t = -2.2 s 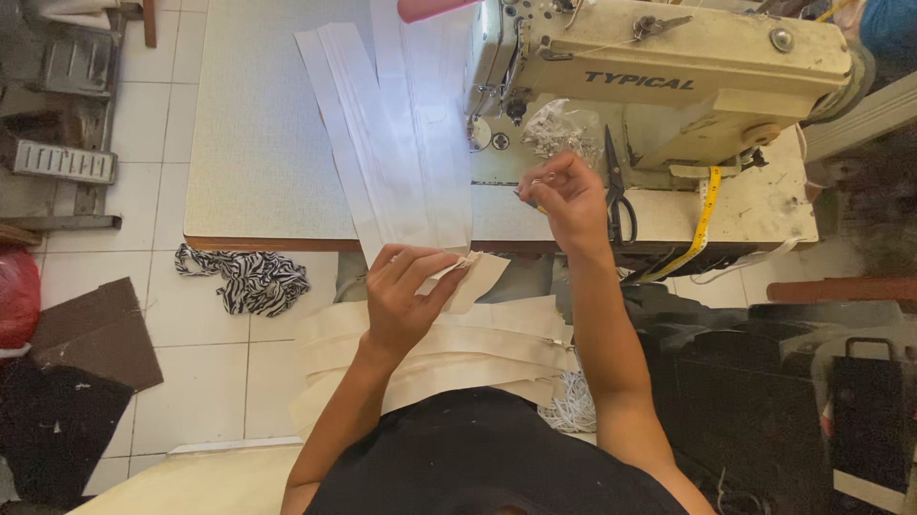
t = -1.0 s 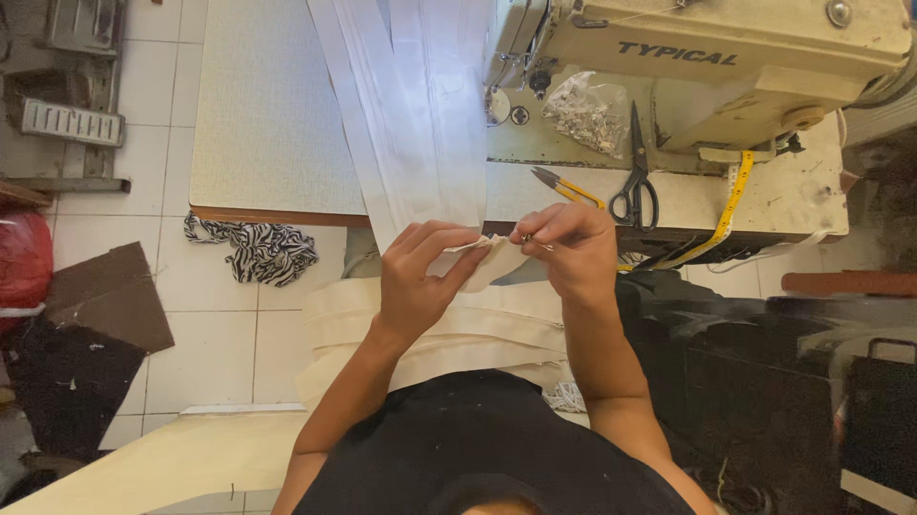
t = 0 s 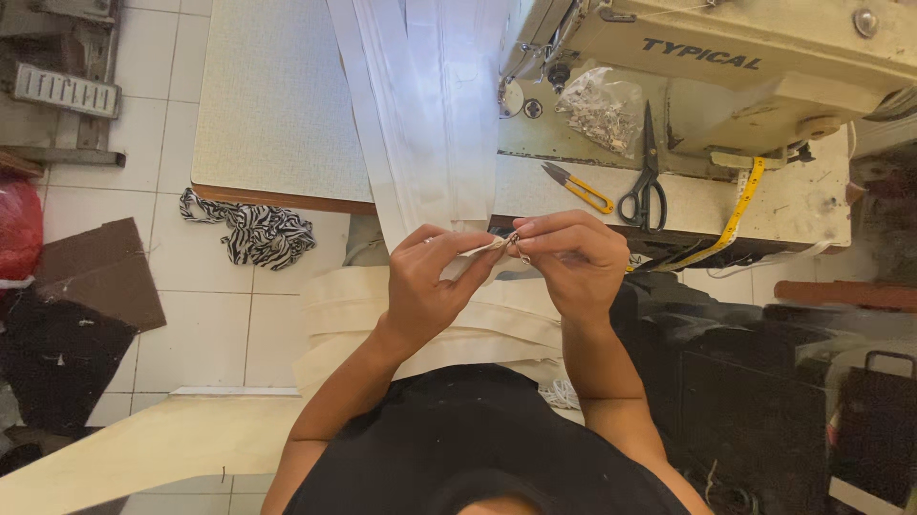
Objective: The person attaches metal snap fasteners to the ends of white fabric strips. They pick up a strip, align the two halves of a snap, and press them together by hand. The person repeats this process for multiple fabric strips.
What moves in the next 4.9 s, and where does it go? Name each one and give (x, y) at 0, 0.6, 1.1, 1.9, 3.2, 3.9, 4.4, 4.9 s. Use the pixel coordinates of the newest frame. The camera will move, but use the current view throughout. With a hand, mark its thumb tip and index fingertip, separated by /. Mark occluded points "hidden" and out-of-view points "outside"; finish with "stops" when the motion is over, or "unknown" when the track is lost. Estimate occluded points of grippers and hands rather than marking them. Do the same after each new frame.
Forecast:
small metal zipper slider: (513, 242) (513, 245) (513, 246) (508, 252) (504, 257) (484, 250) (489, 286) (491, 282)
left hand: (498, 250)/(496, 239) (498, 251)/(498, 240) (498, 251)/(500, 240) (501, 256)/(501, 245) (507, 253)/(512, 250) (481, 248)/(483, 240) (487, 276)/(489, 275) (485, 271)/(487, 270)
right hand: (507, 244)/(520, 246) (509, 249)/(517, 252) (509, 249)/(518, 250) (510, 255)/(525, 242) (504, 229)/(517, 208) (504, 244)/(512, 234) (500, 290)/(522, 256) (496, 288)/(523, 253)

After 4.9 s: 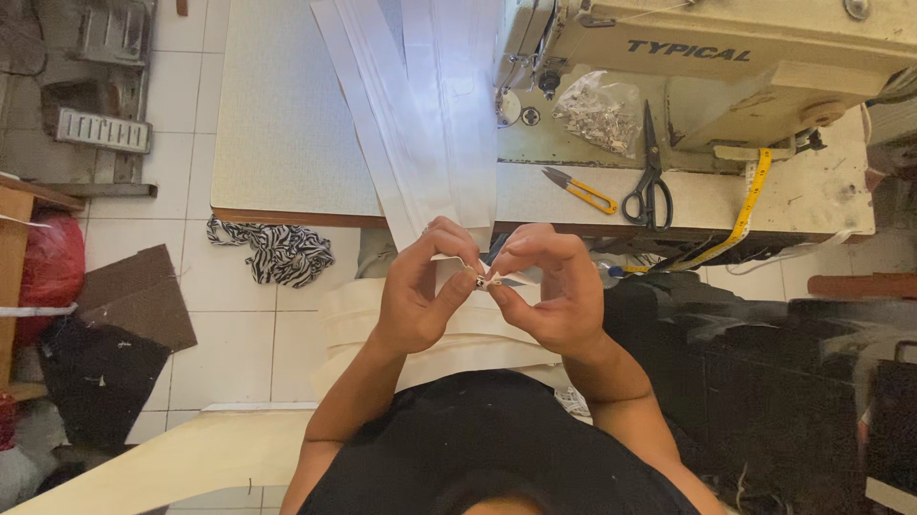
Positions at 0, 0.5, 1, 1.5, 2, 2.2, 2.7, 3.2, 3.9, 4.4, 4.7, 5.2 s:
small metal zipper slider: (481, 282) (484, 284) (484, 283) (490, 289) (495, 306) (496, 311) (491, 301) (493, 294) (494, 276) (492, 280) (489, 280) (495, 292)
left hand: (473, 270)/(477, 270) (478, 269)/(481, 270) (482, 274)/(481, 272) (494, 297)/(488, 278) (497, 311)/(492, 295) (496, 315)/(494, 299) (491, 303)/(486, 290) (492, 296)/(491, 282) (488, 282)/(484, 276) (486, 281)/(482, 276) (491, 287)/(482, 273) (483, 285)/(486, 283)
right hand: (489, 287)/(511, 251) (492, 288)/(515, 250) (497, 291)/(514, 244) (492, 287)/(525, 269) (498, 309)/(531, 301) (503, 315)/(531, 309) (497, 302)/(526, 294) (499, 296)/(528, 277) (507, 276)/(533, 245) (504, 279)/(532, 247) (503, 282)/(526, 250) (495, 293)/(517, 260)

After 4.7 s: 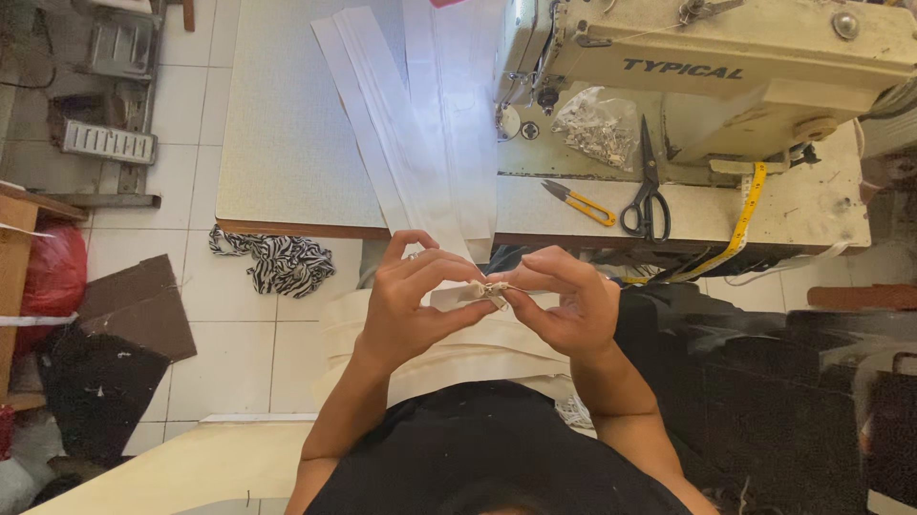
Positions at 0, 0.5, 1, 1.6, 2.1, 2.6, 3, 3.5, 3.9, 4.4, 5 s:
white fabric zipper strip: (397, 157) (400, 160) (408, 167) (410, 171) (406, 170) (405, 171) (398, 170) (399, 165) (401, 167) (406, 160) (406, 160)
small metal zipper slider: (490, 290) (496, 302) (499, 310) (503, 320) (503, 317) (500, 319) (497, 315) (494, 309) (493, 296) (492, 289) (489, 286)
left hand: (492, 297)/(483, 283) (484, 295)/(487, 293) (480, 290)/(497, 299) (496, 303)/(503, 312) (496, 304)/(502, 309) (495, 310)/(501, 315) (487, 308)/(495, 308) (489, 302)/(492, 302) (491, 285)/(488, 287) (489, 278)/(486, 280) (483, 277)/(479, 281)
right hand: (504, 292)/(526, 261) (496, 303)/(517, 270) (497, 313)/(500, 301) (496, 325)/(506, 314) (507, 318)/(508, 313) (518, 311)/(509, 328) (514, 306)/(504, 322) (507, 294)/(491, 310) (504, 277)/(489, 286) (508, 272)/(489, 280) (503, 270)/(482, 279)

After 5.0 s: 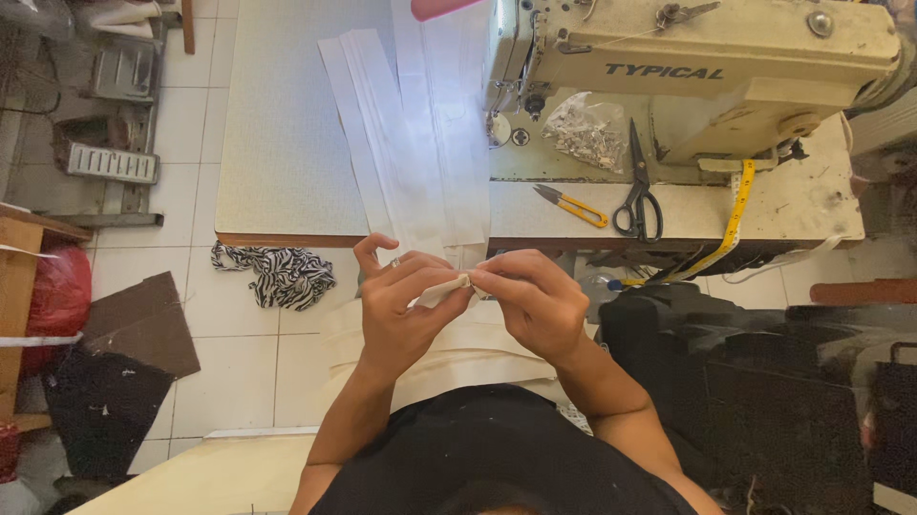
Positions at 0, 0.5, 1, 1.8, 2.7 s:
white fabric zipper strip: (393, 169) (386, 173) (374, 192) (368, 186) (376, 204)
small metal zipper slider: (477, 288) (484, 243) (477, 243) (476, 212) (452, 153)
left hand: (472, 280)/(467, 283) (482, 239)/(479, 240) (462, 226)/(472, 225) (478, 204)/(477, 203) (448, 149)/(443, 156)
right hand: (491, 272)/(470, 281) (483, 259)/(500, 200) (493, 258)/(512, 193) (475, 229)/(471, 225) (451, 204)/(460, 198)

